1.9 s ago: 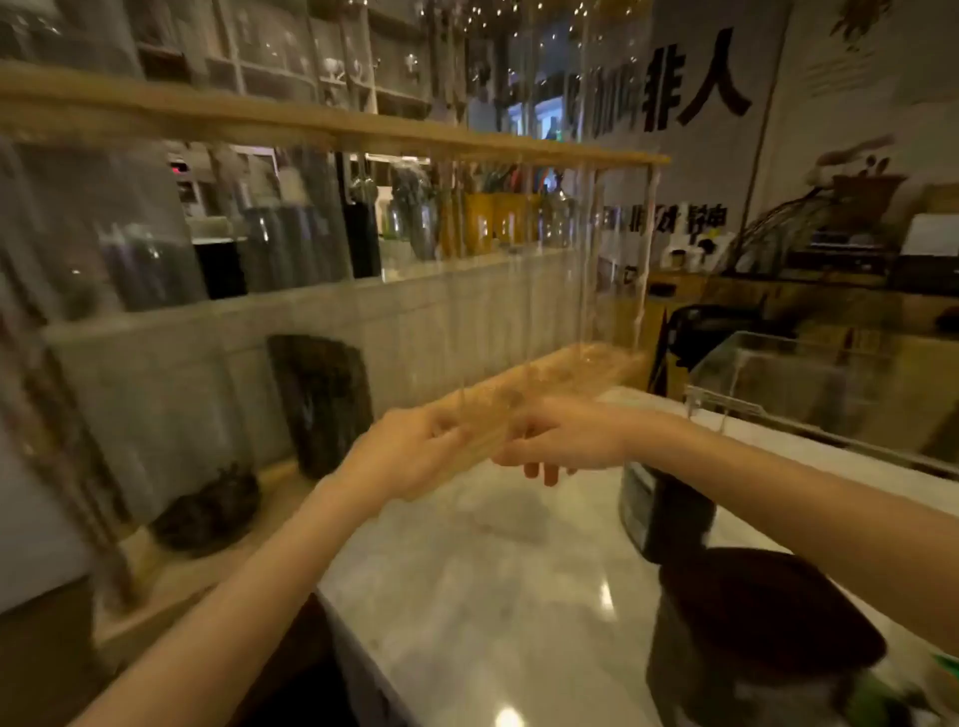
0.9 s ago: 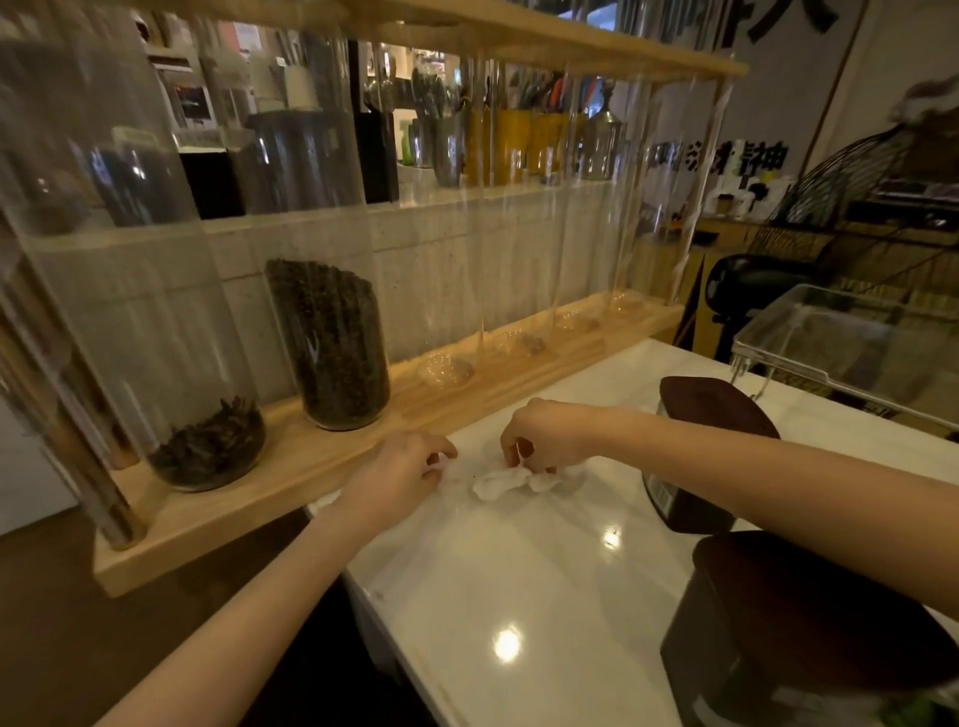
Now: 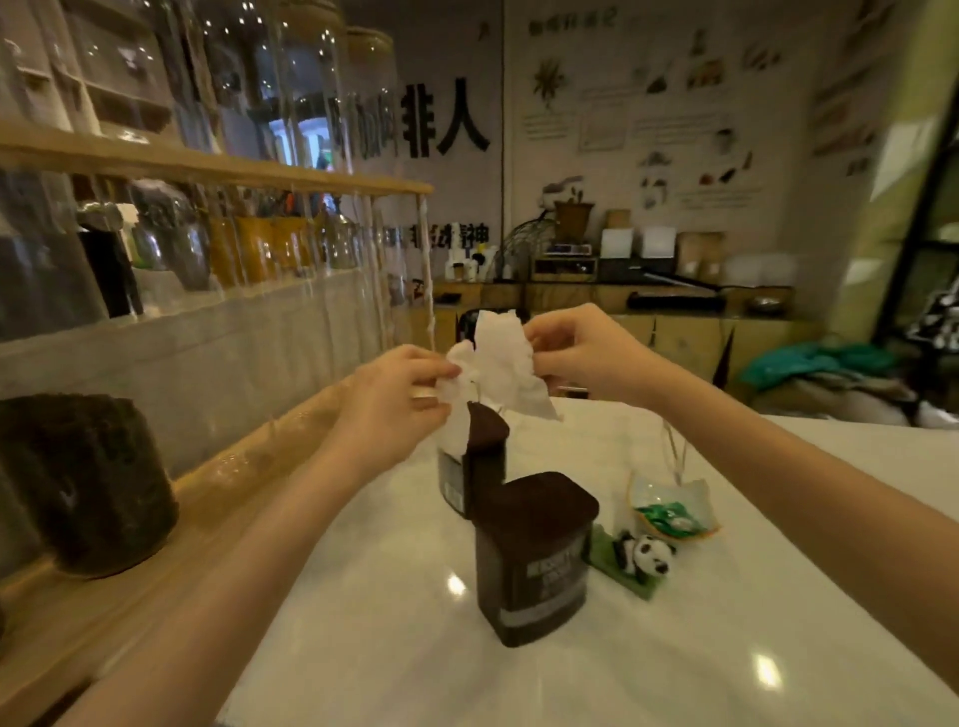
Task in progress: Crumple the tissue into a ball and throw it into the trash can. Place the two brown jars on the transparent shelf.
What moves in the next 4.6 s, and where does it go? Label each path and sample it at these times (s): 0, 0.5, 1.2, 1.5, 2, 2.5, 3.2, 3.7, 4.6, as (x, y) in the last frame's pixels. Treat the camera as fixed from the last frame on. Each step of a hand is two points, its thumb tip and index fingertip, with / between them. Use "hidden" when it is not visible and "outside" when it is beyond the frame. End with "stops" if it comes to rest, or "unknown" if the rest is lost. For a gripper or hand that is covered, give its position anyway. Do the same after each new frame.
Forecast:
white tissue: (494, 375) (903, 575) outside outside outside outside outside hidden hidden
left hand: (447, 403)/(462, 364) (869, 570)/(887, 550) outside outside outside outside outside (669, 658)/(626, 556) (525, 620)/(507, 534)
right hand: (520, 364)/(501, 356) (955, 551)/(904, 545) outside outside outside outside outside (734, 638)/(724, 617) (562, 576)/(559, 520)

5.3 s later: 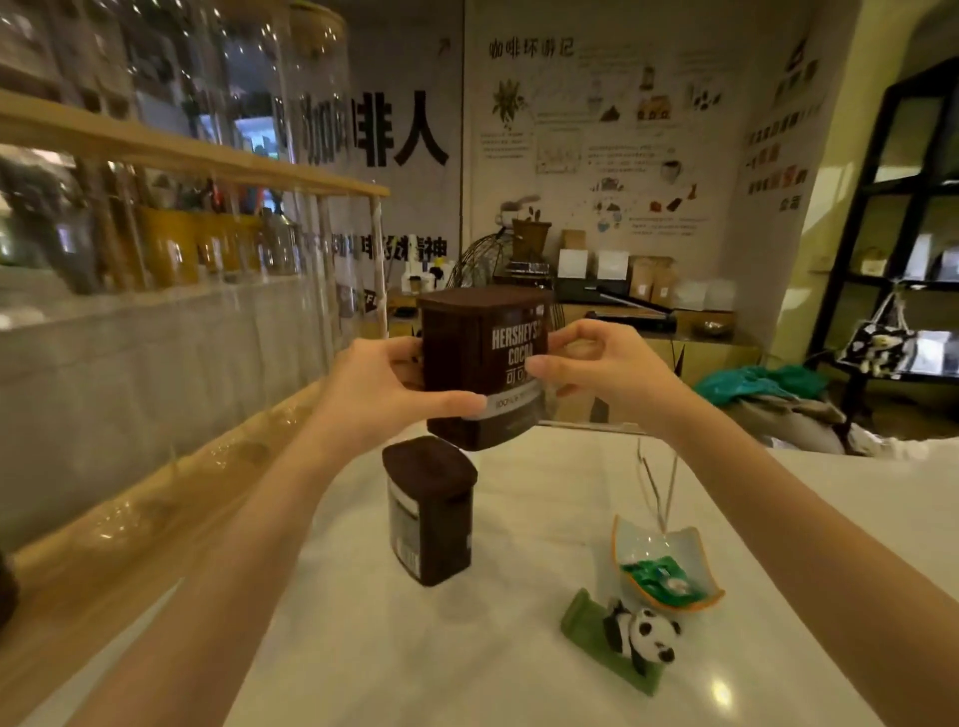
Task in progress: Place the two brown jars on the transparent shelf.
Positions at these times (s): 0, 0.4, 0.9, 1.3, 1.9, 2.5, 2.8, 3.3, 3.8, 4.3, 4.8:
brown cocoa jar: (484, 367) (484, 284) (483, 340) (482, 340) (481, 337) stops
brown cocoa jar: (430, 510) (430, 510) (430, 510) (430, 510) (430, 510) (430, 510) (430, 505) (437, 489) (488, 344) (541, 346) (537, 345)
left hand: (484, 409)/(460, 345) (502, 305)/(466, 274) (507, 357)/(464, 332) (505, 355)/(460, 333) (487, 361)/(460, 326) (428, 500)/(415, 408) (451, 550)/(401, 459) (446, 514)/(424, 442) (485, 357)/(480, 312) (533, 346)/(521, 319) (531, 343)/(515, 321)
right hand: (524, 364)/(535, 345) (517, 277)/(518, 260) (516, 332)/(510, 327) (510, 347)/(508, 335) (506, 367)/(494, 349) (456, 539)/(447, 477) (456, 543)/(443, 479) (460, 518)/(448, 466) (502, 365)/(498, 323) (544, 358)/(554, 337) (541, 353)/(553, 337)

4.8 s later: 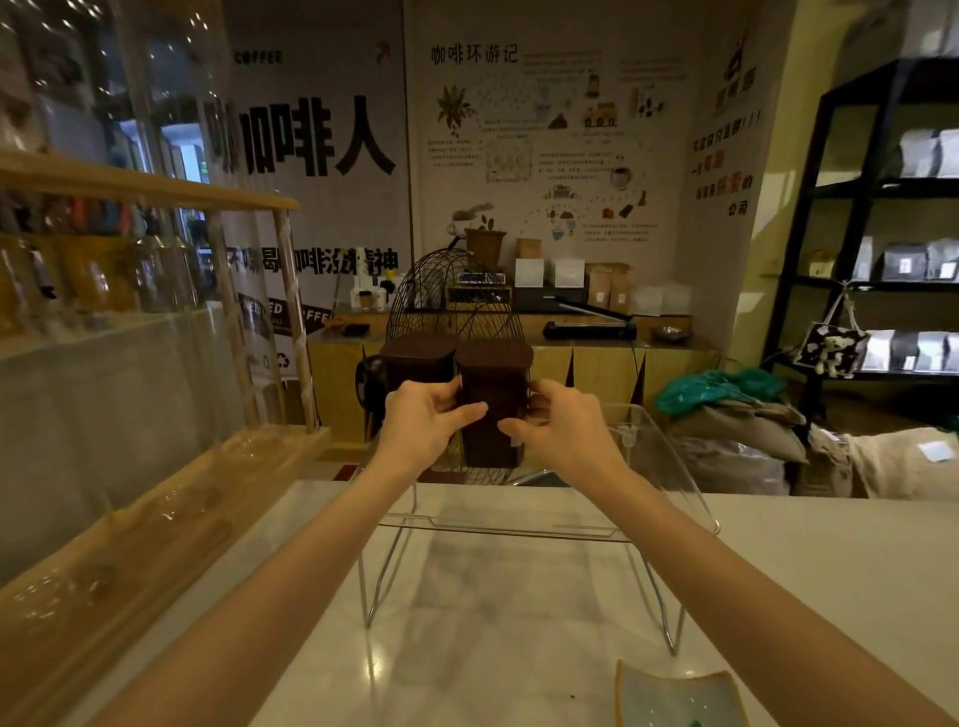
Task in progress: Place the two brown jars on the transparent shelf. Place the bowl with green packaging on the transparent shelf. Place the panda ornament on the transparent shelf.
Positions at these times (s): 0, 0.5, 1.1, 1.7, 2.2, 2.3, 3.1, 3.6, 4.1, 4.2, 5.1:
orange-rimmed bowl with green packets: (679, 700) (679, 700) (679, 700) (679, 700) outside outside (657, 441) (616, 420) (611, 423) stops
left hand: (484, 405)/(462, 372) (483, 395)/(471, 382) (520, 424)/(464, 371) (695, 714)/(661, 632) outside outside (662, 481)/(660, 440) (620, 441)/(612, 430) (610, 439)/(603, 436) (609, 437)/(603, 434) (665, 484)/(651, 425)
right hand: (498, 418)/(513, 391) (513, 424)/(513, 407) (549, 522)/(538, 476) (730, 720)/(711, 650) outside/(720, 694) outside/(718, 689) (708, 438)/(696, 415) (651, 412)/(641, 400) (653, 393)/(635, 402) (657, 397)/(633, 405) (731, 598)/(711, 525)

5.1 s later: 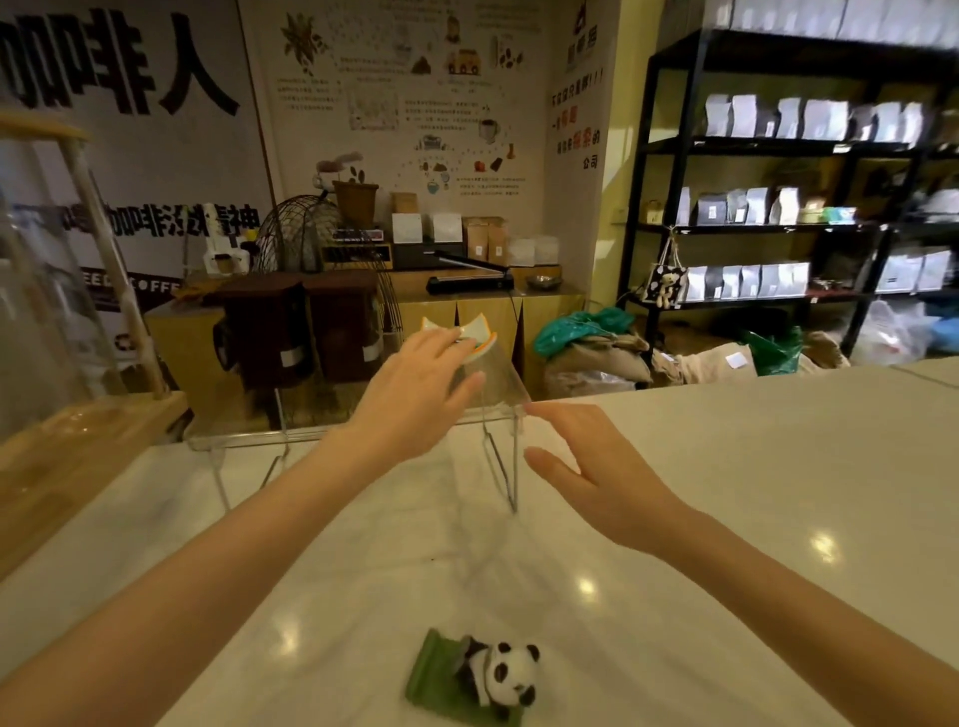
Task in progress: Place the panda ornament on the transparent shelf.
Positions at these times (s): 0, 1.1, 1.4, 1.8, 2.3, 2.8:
panda ornament on green base: (481, 676) (483, 667) (481, 591) (470, 401) (479, 353) (482, 363)
left hand: (483, 370)/(475, 328) (454, 706)/(456, 637) (457, 626)/(460, 578) (440, 428)/(439, 409) (463, 371)/(462, 359) (465, 379)/(461, 374)
right hand: (527, 442)/(519, 397) (498, 693)/(492, 660) (501, 596)/(488, 559) (485, 392)/(471, 355) (493, 341)/(484, 316) (494, 350)/(488, 327)

